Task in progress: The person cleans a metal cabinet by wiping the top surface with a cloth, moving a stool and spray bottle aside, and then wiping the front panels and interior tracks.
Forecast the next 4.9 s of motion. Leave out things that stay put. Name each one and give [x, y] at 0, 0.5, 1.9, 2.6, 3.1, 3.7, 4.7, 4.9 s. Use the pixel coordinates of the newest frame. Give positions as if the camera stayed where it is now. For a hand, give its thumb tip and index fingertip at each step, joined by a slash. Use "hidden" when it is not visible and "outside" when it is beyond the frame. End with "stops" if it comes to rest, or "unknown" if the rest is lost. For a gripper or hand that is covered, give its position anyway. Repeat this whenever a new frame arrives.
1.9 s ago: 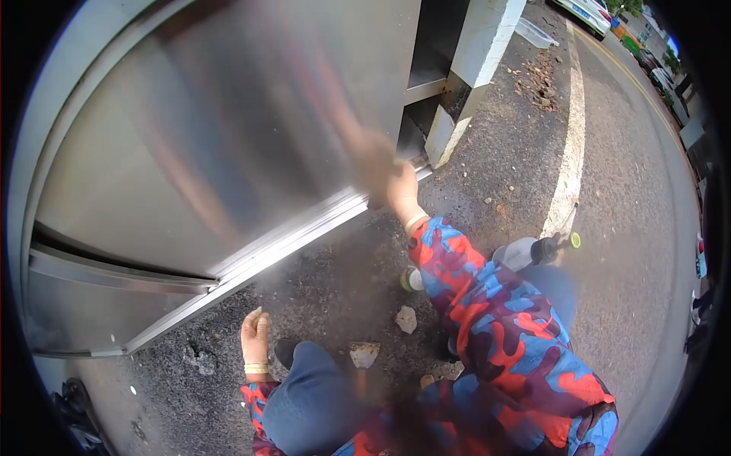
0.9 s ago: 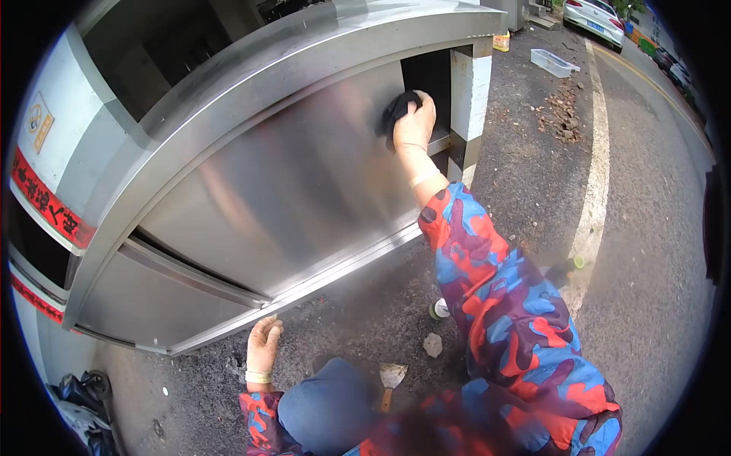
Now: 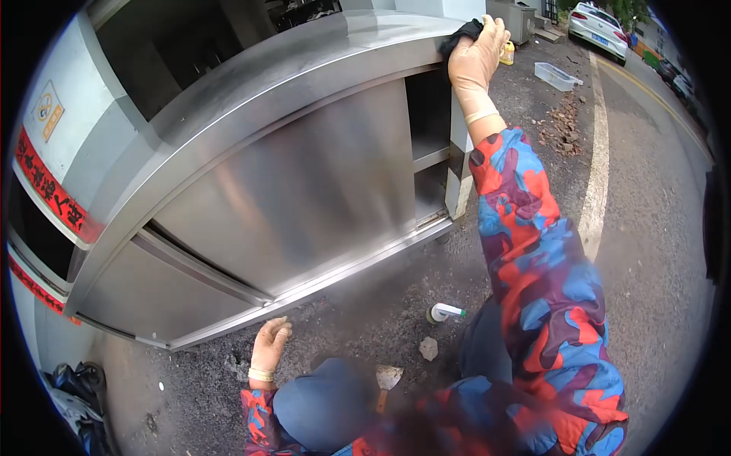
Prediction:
black cloth: [460, 38] [465, 38] [367, 59] [144, 219] [132, 241] [126, 208] [346, 93] [436, 42]
left hand: [286, 331]/[285, 319] [296, 329]/[297, 320] [298, 335]/[298, 324] [306, 340]/[306, 329] [297, 344]/[298, 333] [306, 348]/[306, 335] [225, 226]/[213, 200] [200, 141]/[181, 116]
right hand: [457, 32]/[480, 14] [465, 36]/[484, 14] [362, 51]/[378, 21] [149, 202]/[123, 197] [126, 226]/[103, 227] [122, 245]/[105, 246] [362, 91]/[344, 52] [436, 43]/[451, 12]

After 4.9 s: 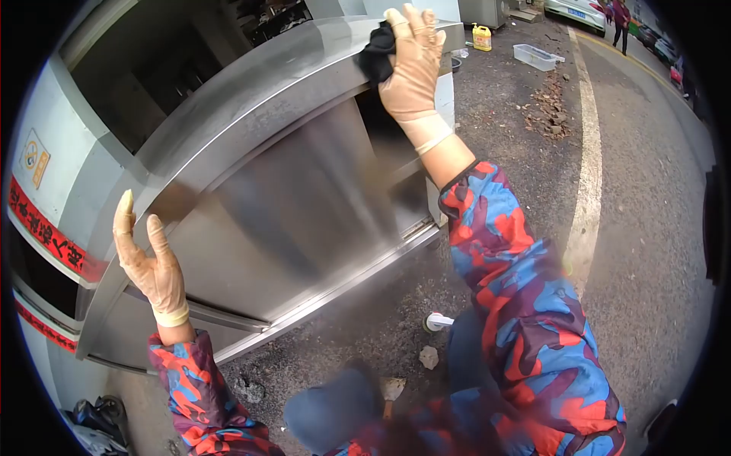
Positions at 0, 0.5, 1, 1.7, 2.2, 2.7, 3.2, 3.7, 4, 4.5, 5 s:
black cloth: [378, 52] [438, 98] [438, 98] [440, 100] [440, 98] [447, 80] [444, 81] [445, 79] [364, 106] [426, 87] [404, 149]
left hand: [151, 216]/[129, 195] [147, 166]/[137, 153] [145, 167]/[143, 155] [146, 166]/[144, 153] stops
right hand: [380, 53]/[389, 14] [440, 91]/[459, 64] [443, 84]/[452, 65] [443, 80]/[447, 67] [438, 83]/[446, 66] [448, 61]/[445, 53] [451, 59]/[449, 51] [452, 63]/[454, 52] [360, 98]/[399, 69] [430, 63]/[449, 57] [406, 127]/[411, 105]

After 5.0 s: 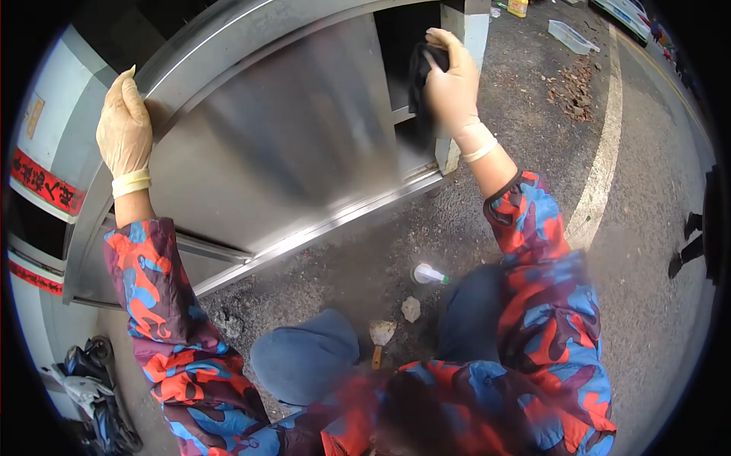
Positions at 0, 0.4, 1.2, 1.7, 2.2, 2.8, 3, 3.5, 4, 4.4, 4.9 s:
black cloth: [424, 80] [366, 147] [324, 122] [380, 178] [374, 171] [259, 232] [255, 221] [244, 180] [333, 142] [275, 177] [403, 136]
steel sliding cabinet door: [280, 142] [280, 142] [280, 142] [250, 160] [271, 162] [210, 200] [181, 213] [184, 226] stops
left hand: [128, 81]/[130, 70] [127, 94]/[127, 76] [207, 215]/[200, 199] [215, 222]/[212, 207] [245, 225]/[237, 212] [255, 238]/[250, 225] [232, 235]/[229, 225] [205, 234]/[202, 223] [211, 235]/[209, 225] [232, 222]/[231, 212] [277, 230]/[276, 206]
right hand: [430, 57]/[440, 35] [364, 127]/[357, 99] [332, 99]/[341, 75] [385, 166]/[389, 166] [376, 157]/[379, 148] [260, 233]/[259, 225] [240, 242]/[239, 233] [259, 162]/[251, 140] [312, 114]/[314, 104] [263, 155]/[259, 148] [395, 114]/[391, 108]

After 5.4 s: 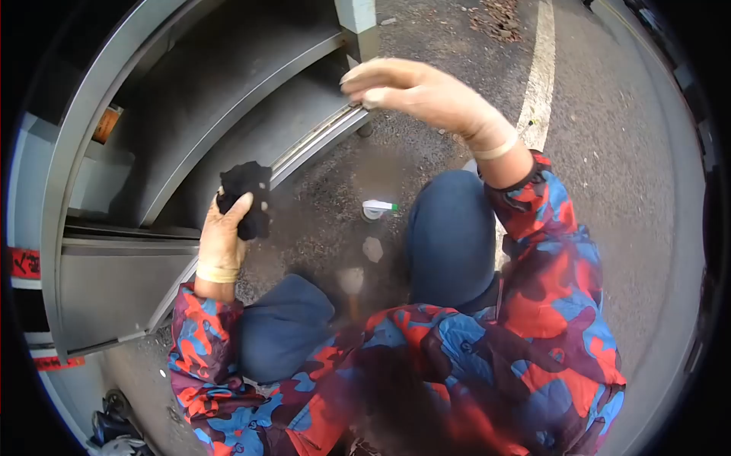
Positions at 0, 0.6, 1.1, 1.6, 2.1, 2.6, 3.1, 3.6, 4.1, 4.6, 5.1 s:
black cloth: [246, 197] [234, 209] [230, 214] [231, 211] [224, 215] [225, 214] [223, 215] [227, 212] [226, 215] [246, 222] [258, 220]
pump spray bottle with wand: [473, 168] [482, 174] [490, 159] [444, 124] [383, 110] [390, 103] [363, 125] [364, 131] [428, 127] [414, 140] [392, 143]
left hand: [249, 195]/[248, 178] [232, 200]/[233, 194] [232, 205]/[232, 202] [231, 199]/[230, 198] [225, 202]/[223, 199] [227, 203]/[225, 198] [226, 203]/[224, 200] [229, 203]/[226, 199] [227, 202]/[227, 199] [253, 213]/[250, 207] [263, 220]/[254, 208]
right hand: [373, 101]/[356, 85] [471, 181]/[471, 187] [497, 159]/[495, 177] [496, 77]/[489, 113] [425, 32]/[438, 72] [453, 23]/[451, 67] [418, 41]/[425, 84] [409, 53]/[420, 94] [475, 70]/[480, 105] [439, 96]/[454, 122] [413, 101]/[430, 124]

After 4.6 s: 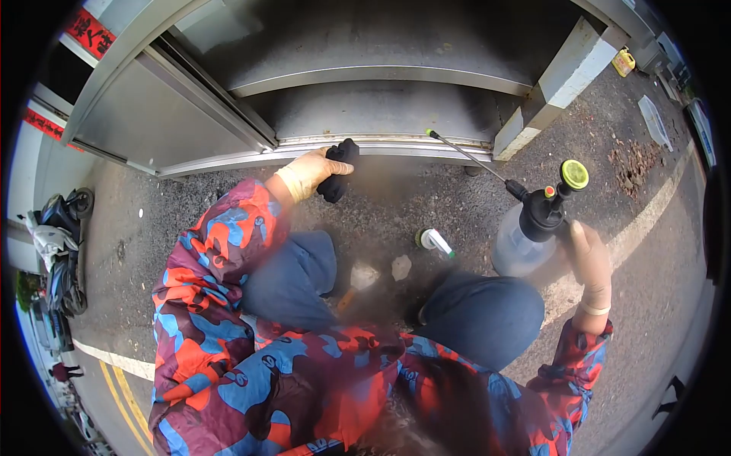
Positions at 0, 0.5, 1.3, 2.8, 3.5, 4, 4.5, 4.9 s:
black cloth: [338, 169] [348, 175] [351, 169] [343, 171] [347, 174] [405, 201] [359, 151] [304, 115]
pump spray bottle with wand: [530, 231] [514, 220] [546, 266] [537, 288] [542, 303] [559, 322] stops
left hand: [352, 168]/[351, 159] [354, 179]/[352, 162] [359, 178]/[358, 168] [355, 172]/[356, 153] [357, 172]/[357, 165] [395, 209]/[413, 185] [312, 199]/[330, 191] [300, 219]/[312, 217]
right hand: [574, 219]/[563, 243] [553, 203]/[547, 228] [580, 268]/[563, 287] [570, 303]/[548, 311] [546, 316]/[540, 320] [442, 221]/[458, 183] [366, 138]/[363, 128] [308, 129]/[305, 116]

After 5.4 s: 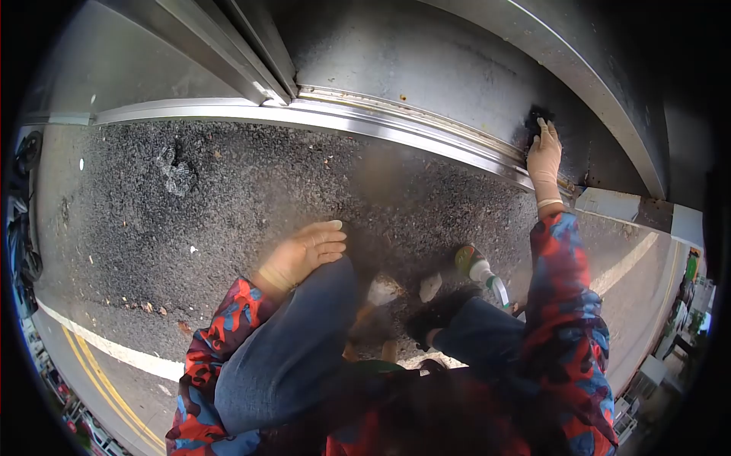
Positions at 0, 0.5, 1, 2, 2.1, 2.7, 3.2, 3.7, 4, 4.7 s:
black cloth: [537, 123] [512, 91] [481, 59] hidden hidden [519, 65] [585, 102] [530, 129] [575, 138] [555, 134]
left hand: [324, 233]/[337, 225] [301, 208]/[314, 200] [293, 214]/[307, 207] [287, 211]/[298, 203] [286, 210]/[297, 203] [289, 214]/[297, 208] [293, 212]/[301, 207] [308, 213]/[317, 208] [304, 212]/[314, 208] [298, 212]/[309, 206]
right hand: [533, 134]/[534, 114] [339, 49]/[329, 29] [480, 72]/[483, 54] [386, 29]/[379, 11] [404, 14]/outside [518, 85]/[519, 73] [586, 108]/[589, 95] [527, 147]/[524, 124] [569, 145]/[570, 128] [556, 151]/[549, 129]

